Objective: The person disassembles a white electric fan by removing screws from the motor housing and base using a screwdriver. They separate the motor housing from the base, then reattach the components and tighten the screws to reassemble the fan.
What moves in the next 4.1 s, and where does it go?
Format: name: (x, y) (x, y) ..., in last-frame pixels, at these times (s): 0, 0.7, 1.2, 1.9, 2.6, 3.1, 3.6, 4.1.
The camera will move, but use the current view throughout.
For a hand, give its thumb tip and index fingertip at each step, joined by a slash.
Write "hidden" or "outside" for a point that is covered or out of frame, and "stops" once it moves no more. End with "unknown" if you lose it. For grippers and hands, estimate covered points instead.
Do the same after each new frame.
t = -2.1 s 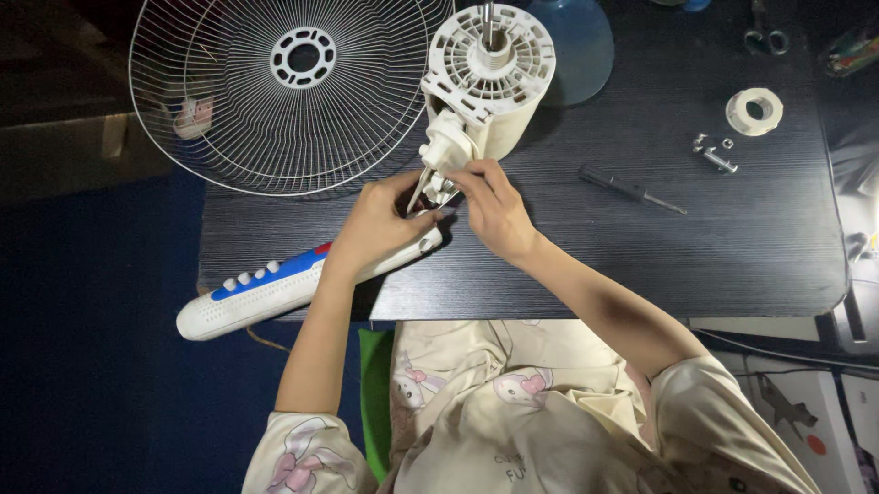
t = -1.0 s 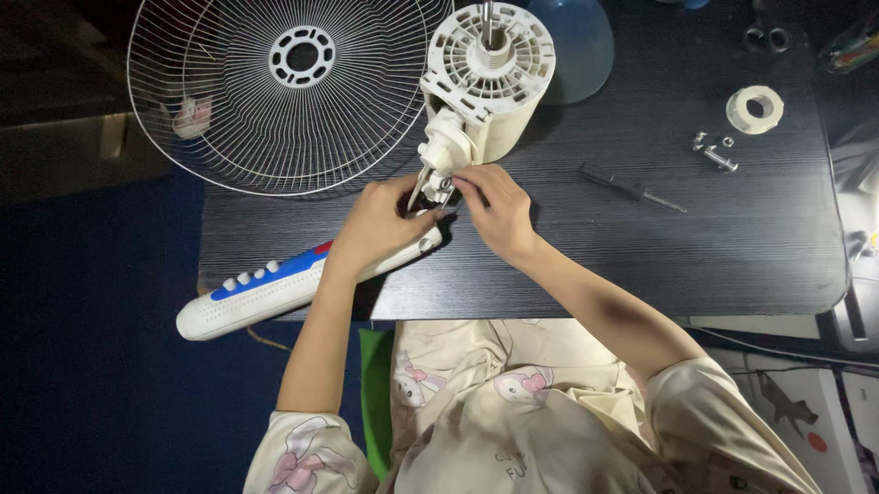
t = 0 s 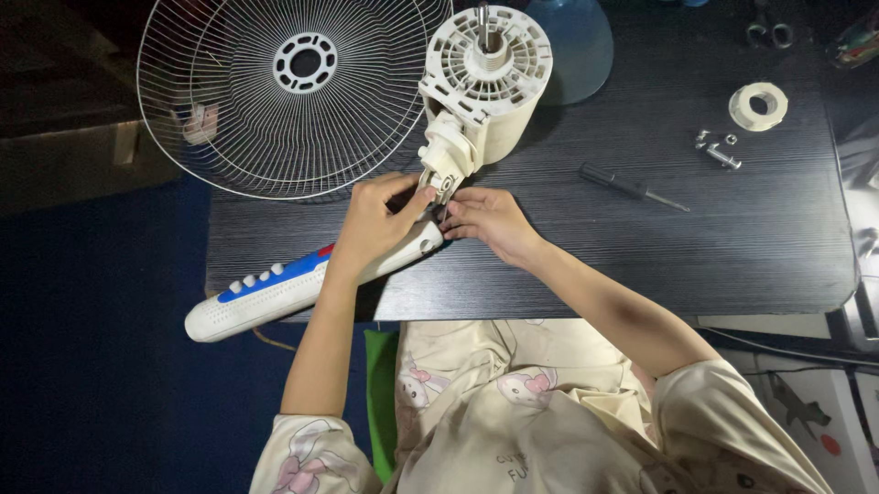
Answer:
white fan motor housing: (488, 85) (488, 85) (488, 85) (488, 85) (488, 85) (488, 85) (495, 90) (516, 106)
white fan column with blue button panel: (316, 280) (318, 277) (319, 277) (317, 284) (319, 286) (327, 296) (330, 310) (334, 294)
left hand: (432, 194)/(428, 178) (430, 187)/(431, 183) (435, 189)/(438, 186) (411, 290)/(389, 202) (403, 277)/(379, 227) (425, 270)/(389, 230) (419, 261)/(385, 221) (419, 255)/(388, 208)
right hand: (453, 204)/(441, 203) (448, 206)/(440, 198) (450, 208)/(441, 200) (448, 216)/(439, 198) (461, 186)/(459, 172) (520, 117)/(544, 116) (504, 34)/(492, 46) (521, 80)/(514, 81)

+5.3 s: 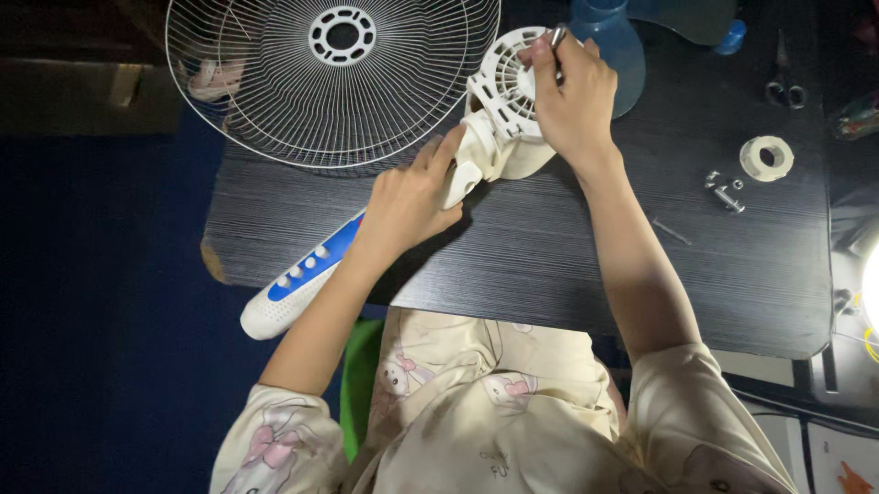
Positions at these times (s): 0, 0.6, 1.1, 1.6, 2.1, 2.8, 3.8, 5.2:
white fan motor housing: (529, 99) (514, 138) (498, 146) (497, 145) (505, 141) (509, 145) (498, 140) (541, 145)
white fan column with blue button panel: (357, 250) (407, 315) (435, 331) (436, 332) (439, 330) (446, 330) (444, 332) (464, 329)
small metal nut: (738, 184) (738, 184) (738, 184) (738, 184) (738, 184) (732, 188) hidden (493, 167)
left hand: (456, 206)/(456, 122) (475, 253)/(449, 167) (487, 272)/(440, 197) (491, 273)/(445, 205) (491, 267)/(445, 202) (498, 267)/(453, 204) (497, 268)/(451, 207) (519, 265)/(479, 211)
right hand: (539, 41)/(532, 60) (487, 59)/(505, 86) (429, 99)/(451, 104) (437, 104)/(453, 92) (576, 142)/(586, 120) (736, 195)/(744, 184) (507, 204)/(502, 203) (497, 165)/(494, 163)

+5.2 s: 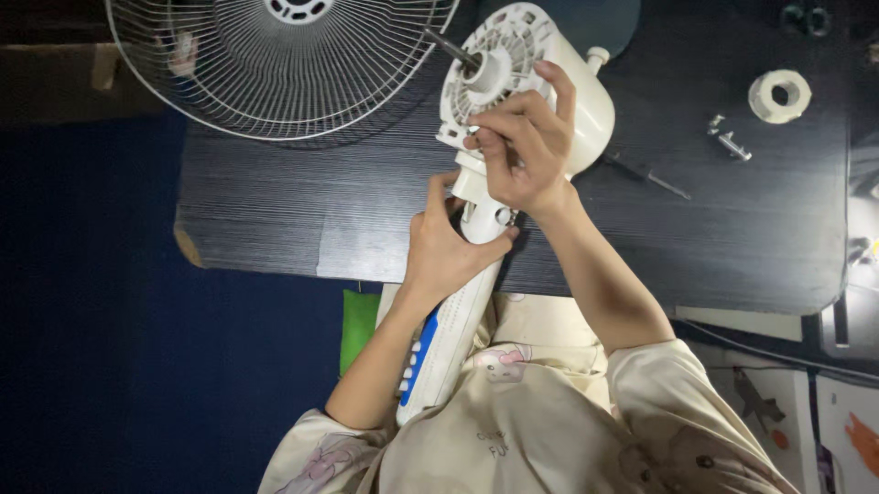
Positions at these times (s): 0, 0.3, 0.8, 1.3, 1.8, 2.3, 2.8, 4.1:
small metal nut: (472, 129) (480, 135) (464, 145) (450, 206) hidden hidden hidden hidden
left hand: (512, 233)/(466, 176) (518, 234)/(463, 166) (459, 164)/(454, 141) (436, 185)/(433, 184) (448, 197)/(464, 187) (449, 190)/(460, 187) (452, 187)/(467, 182) (455, 210)/(463, 201)
right hand: (481, 123)/(477, 122) (484, 127)/(483, 122) (465, 139)/(466, 131) (473, 139)/(473, 135) (473, 157)/(467, 151) (509, 260)/(474, 182) (498, 265)/(476, 208) (502, 269)/(486, 220)

